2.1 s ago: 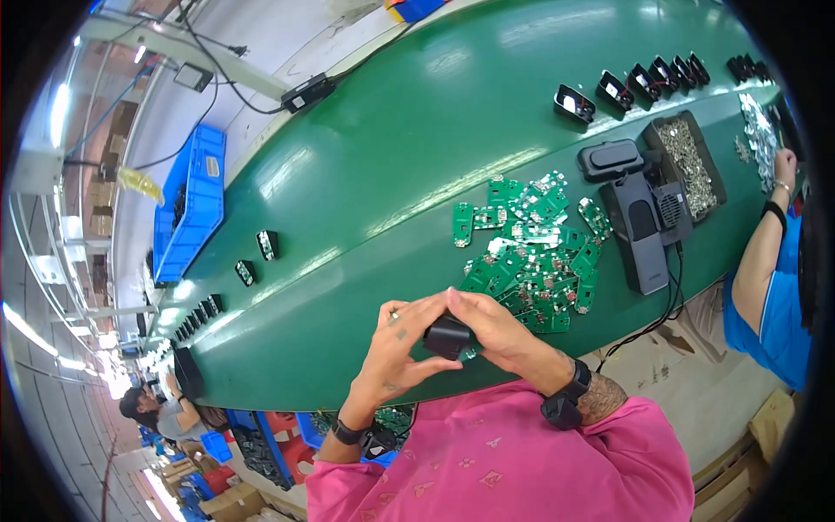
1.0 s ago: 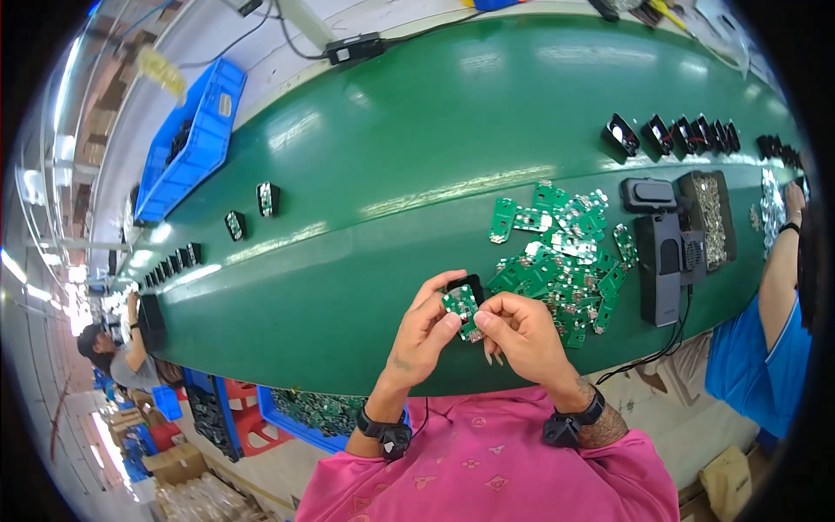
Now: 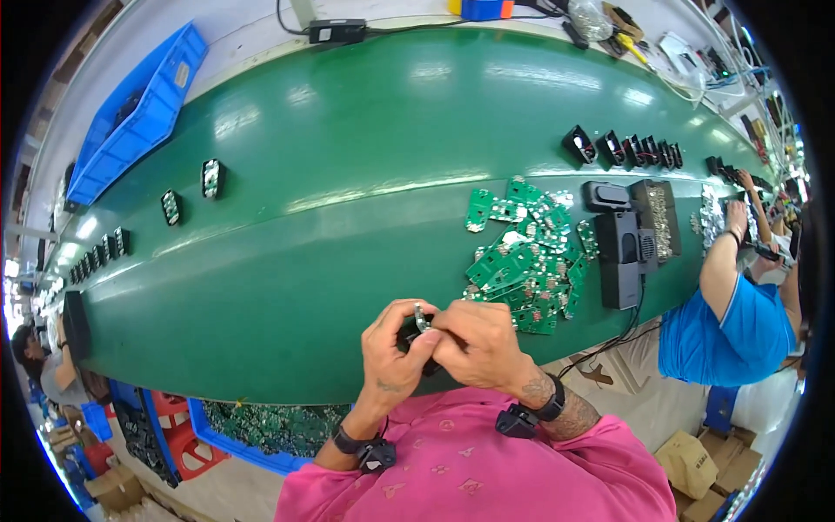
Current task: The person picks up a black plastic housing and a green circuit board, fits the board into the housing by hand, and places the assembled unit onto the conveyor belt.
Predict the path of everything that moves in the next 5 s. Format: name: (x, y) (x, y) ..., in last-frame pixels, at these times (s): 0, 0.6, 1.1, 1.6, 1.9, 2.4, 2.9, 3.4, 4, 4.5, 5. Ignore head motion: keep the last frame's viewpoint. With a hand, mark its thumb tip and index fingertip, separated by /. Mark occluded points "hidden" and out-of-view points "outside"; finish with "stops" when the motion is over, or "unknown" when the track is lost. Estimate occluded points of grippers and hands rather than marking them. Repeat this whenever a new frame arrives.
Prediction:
black plastic housing: (414, 338) (371, 305) (369, 315) (328, 322) (326, 315) (385, 317) (329, 297) (285, 304) stops
green circuit board: (421, 320) (396, 298) (417, 324) (420, 282) (419, 281) (419, 281) (419, 281) (419, 281) (419, 281) (398, 355) (429, 313)
green circuit board: (479, 209) (479, 209) (479, 209) (479, 209) (476, 209) (442, 268) (459, 242) (449, 241) stops
black plastic housing: (579, 145) (579, 145) (579, 145) (579, 145) (579, 145) (579, 145) (579, 145) (565, 141) (411, 326) (340, 340) (389, 348)
left hand: (432, 329)/(427, 308) (415, 312)/(365, 265) (401, 320)/(379, 286) (322, 313)/(308, 291) (327, 322)/(331, 307) (386, 311)/(403, 308) (316, 286)/(325, 283) (290, 301)/(277, 289) (431, 341)/(415, 303) (348, 338)/(356, 333) (398, 345)/(400, 338)
right hand: (436, 335)/(438, 331) (449, 315)/(451, 311) (411, 347)/(410, 306) (434, 273)/(445, 251) (505, 210)/(477, 186) (466, 258)/(464, 255) (467, 237)/(468, 225) (566, 157)/(578, 127) (419, 334)/(420, 309) (431, 395)/(406, 365) (439, 327)/(433, 316)

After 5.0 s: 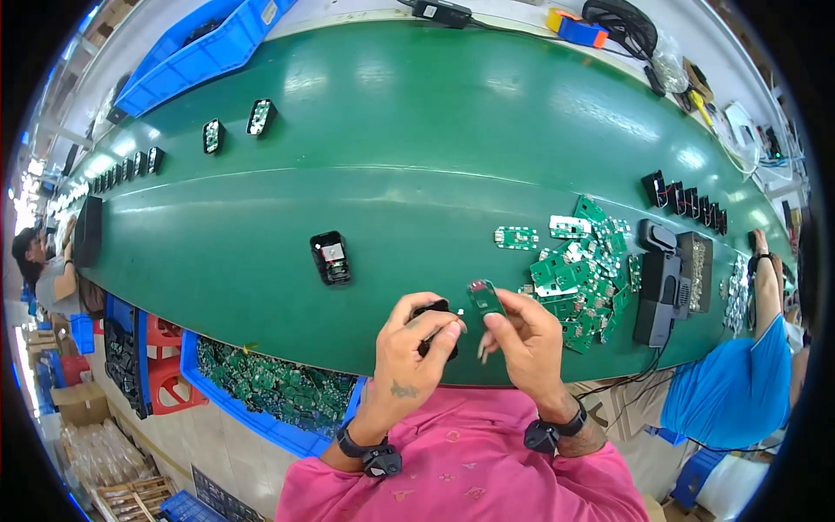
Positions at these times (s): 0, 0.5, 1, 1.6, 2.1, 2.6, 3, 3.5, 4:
green circuit board: (487, 301) (463, 318) (474, 325) (482, 321) (484, 322) (480, 309) (487, 326) (499, 342) (500, 328)
black plastic housing: (434, 328) (454, 312) (472, 319) (472, 309) (471, 305) (471, 298) (484, 308) (497, 303) (496, 299)
left hand: (449, 325)/(452, 319) (472, 331)/(459, 282) (474, 335)/(472, 281) (475, 333)/(479, 284) (472, 336)/(497, 292) (473, 329)/(461, 275) (485, 334)/(484, 275) (491, 332)/(492, 280) (474, 321)/(485, 271)
right hand: (491, 319)/(488, 306) (486, 332)/(482, 317) (496, 333)/(488, 317) (494, 333)/(502, 326) (495, 334)/(499, 330) (498, 313)/(499, 305) (506, 328)/(511, 323) (507, 319)/(508, 324) (506, 321)/(512, 331)

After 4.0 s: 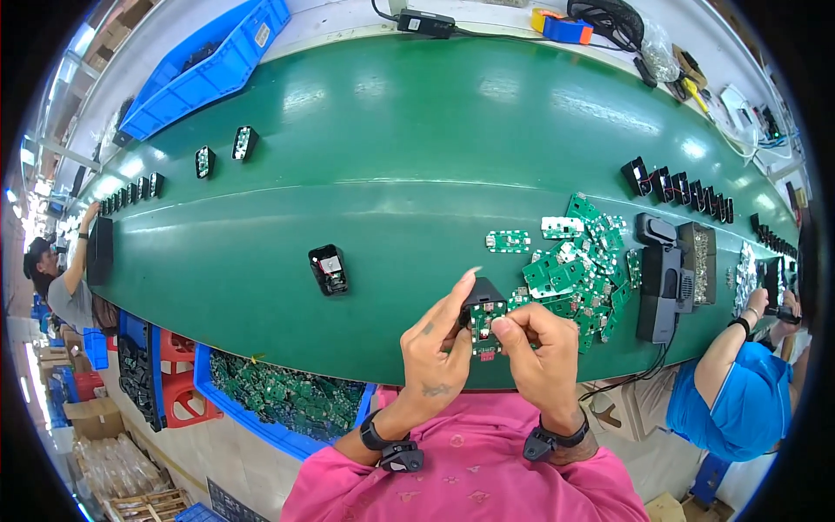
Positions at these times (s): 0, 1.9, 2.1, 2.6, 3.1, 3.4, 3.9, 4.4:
green circuit board: (488, 329) (462, 327) (461, 313) (455, 308) (464, 311) (461, 302) (456, 289) (451, 276)
black plastic housing: (481, 301) (464, 312) (461, 313) (464, 311) (475, 295) (475, 300) (457, 309) (452, 275)
left hand: (465, 324)/(469, 275) (459, 324)/(456, 293) (446, 304)/(453, 272) (450, 309)/(475, 283) (460, 306)/(468, 262) (450, 293)/(464, 259) (409, 284)/(466, 271) (414, 291)/(432, 245)
right hand: (494, 322)/(502, 332) (468, 354)/(484, 286) (465, 361)/(475, 281) (476, 357)/(475, 284) (480, 332)/(489, 258) (481, 320)/(489, 270) (465, 336)/(466, 300) (470, 286)/(471, 240)

